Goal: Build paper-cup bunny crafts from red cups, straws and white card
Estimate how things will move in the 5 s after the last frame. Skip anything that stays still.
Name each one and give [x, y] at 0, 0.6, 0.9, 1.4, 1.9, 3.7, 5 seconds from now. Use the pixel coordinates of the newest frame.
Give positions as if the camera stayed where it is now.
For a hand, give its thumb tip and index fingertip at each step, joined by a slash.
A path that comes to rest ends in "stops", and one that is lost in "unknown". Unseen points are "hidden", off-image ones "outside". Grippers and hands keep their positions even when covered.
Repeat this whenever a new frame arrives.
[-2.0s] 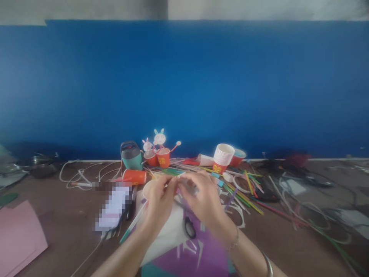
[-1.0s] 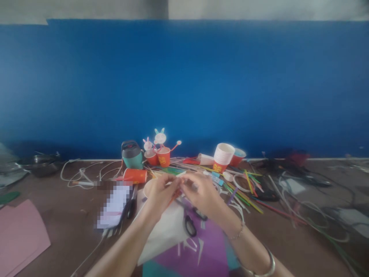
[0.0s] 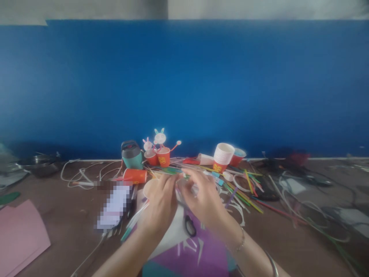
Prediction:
orange and white straw bundle: [177, 182] [179, 180] [179, 181] [173, 201] [174, 201] [184, 204] [191, 205]
black-handled scissors: [190, 218] [190, 218] [190, 218] [190, 218] [190, 218] [206, 210] [192, 199]
left hand: [174, 187]/[180, 176] [177, 183]/[183, 178] [177, 184]/[184, 178] [178, 180]/[180, 181] [180, 178]/[182, 180] [177, 178]/[175, 180] [180, 179]/[180, 184]
right hand: [184, 184]/[181, 171] [184, 182]/[183, 169] [183, 182]/[181, 168] [180, 186]/[180, 171] [187, 179]/[183, 177] [213, 223]/[207, 217] [185, 200]/[185, 201]

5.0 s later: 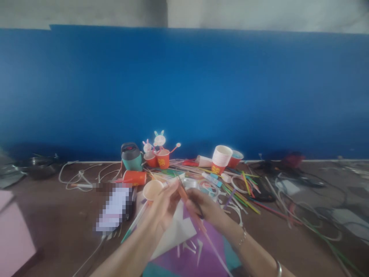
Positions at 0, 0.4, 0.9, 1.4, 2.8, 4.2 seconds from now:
orange and white straw bundle: [191, 206] [191, 209] [191, 208] [197, 198] [195, 172] [160, 173]
black-handled scissors: [192, 200] [194, 200] [209, 215] [203, 219] stops
small clear tape roll: [189, 184] [190, 182] [181, 174] stops
left hand: [180, 180]/[180, 185] [180, 180]/[180, 184] [177, 182]/[178, 181] [180, 180]/[177, 184] [194, 191]/[191, 197] [164, 167]/[167, 170]
right hand: [185, 201]/[185, 202] [188, 197]/[187, 199] [216, 222]/[211, 214] [204, 202]/[200, 205] [187, 177]/[185, 182] [192, 201]/[196, 207]

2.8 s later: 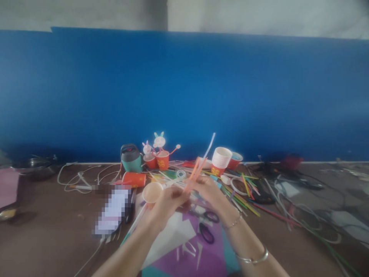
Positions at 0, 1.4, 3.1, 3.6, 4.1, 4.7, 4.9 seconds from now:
orange and white straw bundle: [195, 174] [160, 175] [151, 174] [163, 166] [167, 166] [176, 170] [176, 170]
black-handled scissors: [203, 221] [203, 221] [201, 216] [200, 199] [188, 183] stops
left hand: [194, 193]/[191, 199] [164, 169]/[166, 171] [150, 167]/[148, 168] [151, 172]/[149, 170] [155, 173]/[154, 174] [164, 176]/[161, 178] [163, 175]/[160, 175]
right hand: [187, 179]/[185, 184] [191, 203]/[195, 209] [204, 223]/[195, 215] [207, 208]/[201, 205] [188, 190]/[185, 181] [185, 186]/[185, 181] [182, 188]/[185, 185]

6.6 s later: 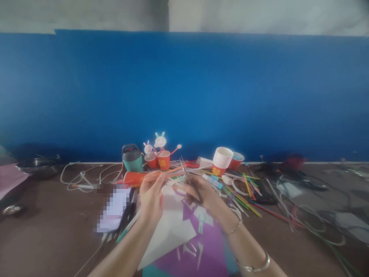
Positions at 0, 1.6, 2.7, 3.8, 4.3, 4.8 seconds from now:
orange and white straw bundle: [172, 172] [150, 170] [167, 183] [159, 175] [167, 181] [185, 189]
black-handled scissors: [188, 180] hidden [188, 228] [186, 218] [190, 217] [191, 220]
left hand: [165, 173]/[160, 175] [151, 162]/[148, 164] [171, 177]/[168, 176] [164, 170]/[161, 170] [171, 175]/[170, 175] [177, 188]/[174, 183]

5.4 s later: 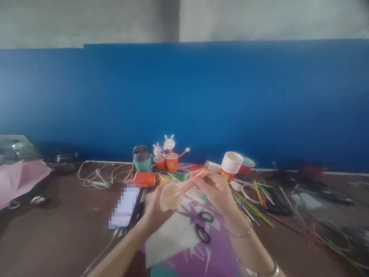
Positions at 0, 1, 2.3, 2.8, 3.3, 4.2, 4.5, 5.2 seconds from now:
orange and white straw bundle: [188, 185] [195, 184] [186, 179] [182, 181] [189, 188] [190, 181] [184, 193] [180, 199]
red paper cup: [171, 198] [180, 209] [180, 210] [180, 210] [180, 210] [173, 202] [176, 208] [176, 211]
left hand: [176, 206]/[170, 185] [192, 183]/[191, 184] [188, 178]/[191, 177] [187, 176]/[187, 185] unknown
right hand: [194, 176]/[191, 180] [193, 173]/[189, 170] [188, 181]/[181, 177] [194, 186]/[190, 187] [198, 187]/[195, 187] [196, 172]/[196, 177] [185, 191]/[184, 194] [183, 199]/[179, 203]

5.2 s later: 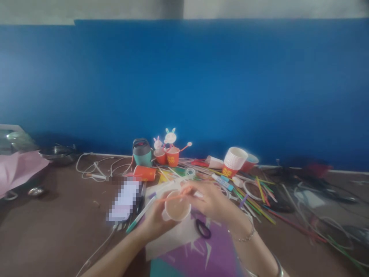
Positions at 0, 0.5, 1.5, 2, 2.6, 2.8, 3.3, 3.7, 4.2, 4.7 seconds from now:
orange and white straw bundle: [182, 195] [187, 193] [200, 189] [201, 191] hidden hidden hidden hidden hidden hidden
red paper cup: [177, 207] [183, 203] [194, 198] [194, 195] [193, 196] [193, 196] [194, 196] [192, 193] [189, 195] [186, 195]
left hand: [183, 218]/[184, 200] [186, 214]/[183, 192] [198, 209]/[196, 188] [199, 207]/[195, 184] [199, 207]/[192, 185] [200, 208]/[192, 186] [201, 209]/[194, 186] [198, 206]/[192, 183] [197, 208]/[193, 184] [195, 205]/[191, 183]
right hand: [185, 196]/[181, 199] [192, 189]/[191, 193] [202, 187]/[199, 188] [203, 188]/[199, 183] [200, 192]/[199, 202] [202, 195]/[201, 205] [200, 198]/[198, 209] [199, 194]/[197, 205] [192, 193]/[190, 204] [189, 192]/[189, 200]

